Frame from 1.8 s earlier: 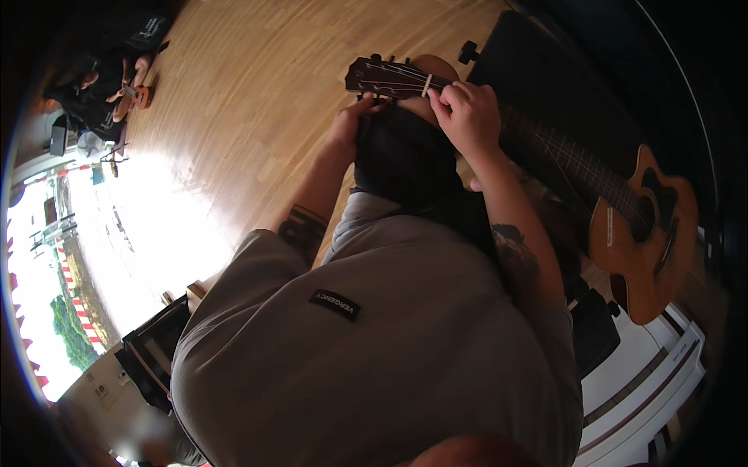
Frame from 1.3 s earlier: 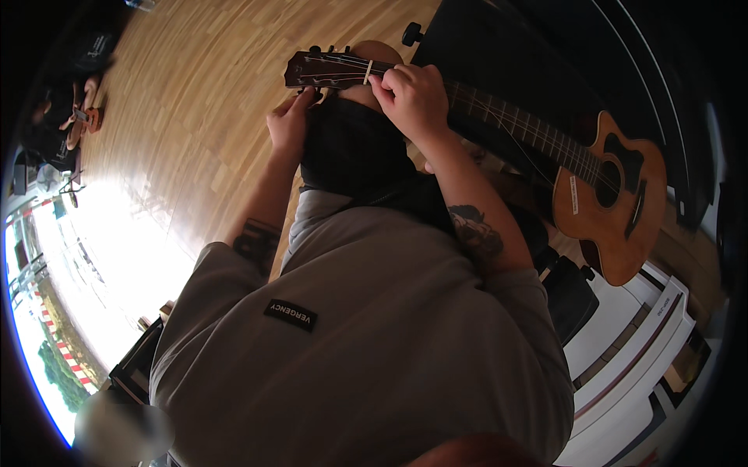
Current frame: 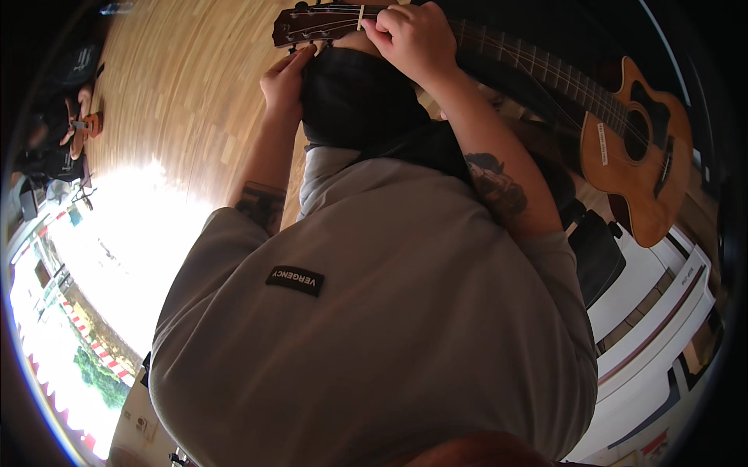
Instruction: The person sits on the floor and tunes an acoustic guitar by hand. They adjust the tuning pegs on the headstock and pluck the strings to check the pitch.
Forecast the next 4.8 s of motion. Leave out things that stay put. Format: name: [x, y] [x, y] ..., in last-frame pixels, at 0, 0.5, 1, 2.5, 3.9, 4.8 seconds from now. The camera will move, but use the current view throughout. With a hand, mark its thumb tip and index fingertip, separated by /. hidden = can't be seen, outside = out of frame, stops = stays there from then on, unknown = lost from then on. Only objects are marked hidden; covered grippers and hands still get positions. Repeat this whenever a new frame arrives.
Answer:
left hand: [305, 48]/[308, 50] [309, 46]/[312, 52] [310, 47]/[313, 53] [308, 46]/[312, 52] [312, 33]/[312, 29] [302, 42]/[293, 47]

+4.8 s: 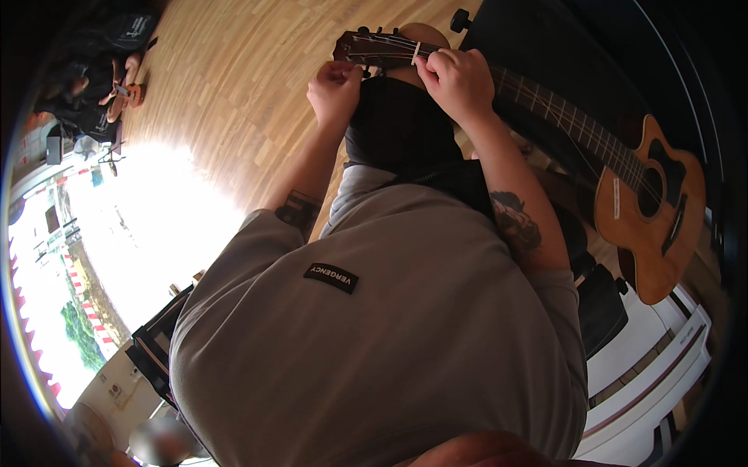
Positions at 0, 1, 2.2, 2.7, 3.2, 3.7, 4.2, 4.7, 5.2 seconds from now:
left hand: [358, 65]/[349, 67] [365, 74]/[357, 77] [364, 70]/[362, 75] [362, 70]/[370, 74] [364, 69]/[373, 75] [358, 71]/[365, 78] stops

